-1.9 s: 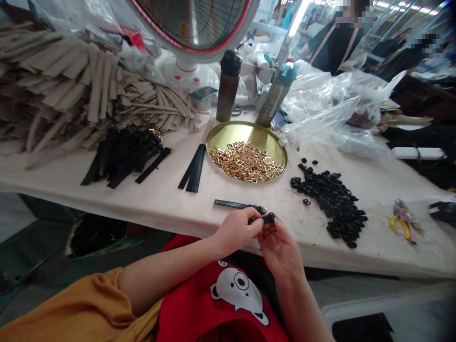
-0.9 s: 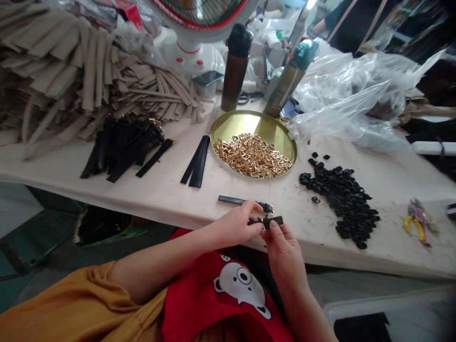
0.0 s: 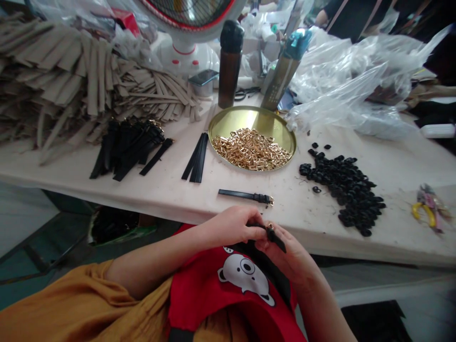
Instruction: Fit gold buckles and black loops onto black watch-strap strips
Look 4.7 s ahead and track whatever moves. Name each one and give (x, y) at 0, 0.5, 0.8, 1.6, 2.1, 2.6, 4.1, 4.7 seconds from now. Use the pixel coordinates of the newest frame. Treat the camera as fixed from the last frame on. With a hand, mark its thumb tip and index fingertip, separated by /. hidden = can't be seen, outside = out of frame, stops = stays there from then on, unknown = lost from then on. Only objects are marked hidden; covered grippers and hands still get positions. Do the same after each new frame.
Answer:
black watch strap with gold buckle: (269, 233) (261, 231) (258, 231) (261, 246) (254, 254) (252, 253) (248, 256) (246, 260)
left hand: (267, 233)/(264, 232) (256, 242)/(254, 237) (253, 239)/(255, 233) (256, 242)/(260, 242) (251, 252)/(253, 250) (248, 259)/(250, 254) (242, 264)/(238, 269) (243, 261)/(234, 272)
right hand: (271, 228)/(265, 231) (268, 225)/(273, 231) (260, 227)/(263, 227) (262, 243)/(263, 248) (254, 259)/(255, 261) (253, 248)/(254, 253) (253, 252)/(252, 257) (250, 255)/(252, 263)

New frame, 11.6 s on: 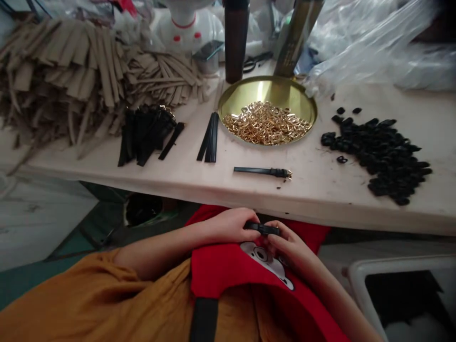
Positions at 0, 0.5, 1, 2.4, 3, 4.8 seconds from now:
black watch strap with gold buckle: (262, 228) (259, 230) (262, 234) (260, 234) (257, 236) (170, 127)
black watch strap with gold buckle: (262, 171) (262, 171) (262, 171) (262, 171) (262, 171) (179, 140)
left hand: (257, 236)/(259, 229) (255, 236)/(252, 238) (258, 231)/(252, 237) (256, 230)/(256, 231) (254, 238)/(254, 234) (178, 140)/(178, 128)
right hand: (268, 234)/(265, 229) (264, 226)/(265, 231) (265, 235)/(266, 237) (263, 235)/(260, 237) (262, 237)/(257, 238) (303, 175)/(301, 176)

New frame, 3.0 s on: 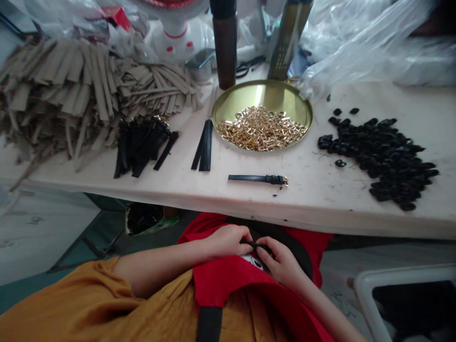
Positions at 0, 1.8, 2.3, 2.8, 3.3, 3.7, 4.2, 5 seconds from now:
black watch strap with gold buckle: (254, 246) (163, 138) hidden hidden hidden hidden hidden hidden
black watch strap with gold buckle: (258, 179) (167, 149) hidden hidden hidden hidden hidden hidden
black strap strip: (199, 146) (199, 146) (196, 154) (226, 135) (266, 186) (263, 190) (259, 174) (268, 205)
small black loop: (341, 163) (341, 163) (341, 163) (341, 163) (324, 165) (294, 181) (286, 196) (310, 196)
left hand: (251, 248)/(251, 244) (172, 151)/(171, 139) (203, 139)/(197, 141) (233, 138)/(231, 136) (278, 179)/(286, 175) (268, 180)/(271, 172) (256, 170)/(254, 169) (288, 197)/(292, 205)
right hand: (259, 248)/(255, 248) (300, 181)/(299, 181) (298, 182)/(298, 185) (308, 169)/(307, 168) (324, 162)/(321, 161) (296, 180)/(295, 178) (289, 194)/(290, 196) (317, 193)/(312, 193)

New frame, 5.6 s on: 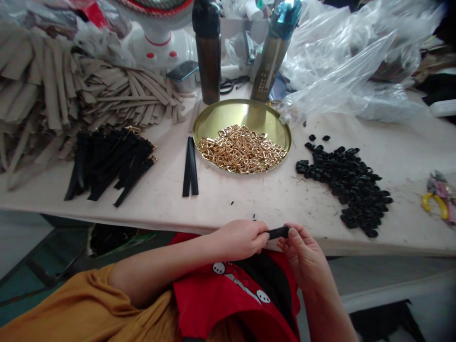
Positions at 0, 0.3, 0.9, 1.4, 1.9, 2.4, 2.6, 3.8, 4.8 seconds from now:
black strap strip: (265, 237) (261, 245) (258, 243) (233, 200) (227, 199) (237, 215) (244, 223) (254, 222) (258, 236)
small black loop: (286, 232) (273, 239) (267, 236) hidden hidden hidden hidden hidden hidden
gold buckle: hidden hidden hidden hidden (269, 168) (254, 226) (254, 232) (253, 221) (261, 230)
left hand: (269, 235)/(264, 246) (264, 246)/(258, 250) (259, 251)/(268, 244) (238, 193)/(240, 204) (239, 193)/(237, 201) (247, 223)/(246, 222) (251, 232)/(251, 228) (256, 226)/(251, 232) (270, 244)/(259, 248)
right hand: (289, 230)/(288, 226) (276, 242)/(278, 236) (278, 240)/(273, 242) (274, 175)/(273, 175) (266, 167)/(268, 175) (250, 232)/(253, 228) (258, 226)/(254, 232) (261, 220)/(259, 229) (269, 235)/(267, 236)

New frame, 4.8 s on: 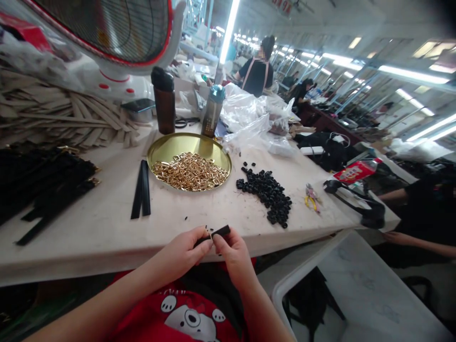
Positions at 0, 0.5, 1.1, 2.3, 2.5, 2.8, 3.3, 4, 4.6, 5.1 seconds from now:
black strap strip: (207, 237) (209, 229) (216, 221) (206, 243) (207, 241) (207, 239) (211, 237) (209, 245) (205, 252) (206, 252)
gold buckle: (209, 233) (210, 226) hidden (209, 242) (210, 240) (210, 236) (211, 239) (212, 244) (223, 244) (224, 245)
small black loop: hidden hidden (246, 221) (218, 239) (219, 236) (216, 236) (218, 234) (214, 250) (213, 250) (210, 251)
left hand: (215, 241)/(208, 250) (216, 230)/(215, 237) (223, 222)/(222, 229) (208, 245)/(210, 251) (208, 242)/(210, 249) (209, 240)/(211, 245) (214, 239)/(217, 239) (209, 246)/(205, 242) (212, 263)/(211, 249) (203, 257)/(203, 258)
right hand: (215, 235)/(215, 237) (265, 223)/(265, 224) (248, 219)/(246, 215) (222, 237)/(219, 243) (222, 236)/(223, 237) (219, 235)/(219, 237) (221, 230)/(222, 230) (215, 244)/(208, 244) (213, 245)/(217, 240) (213, 244)/(216, 243)

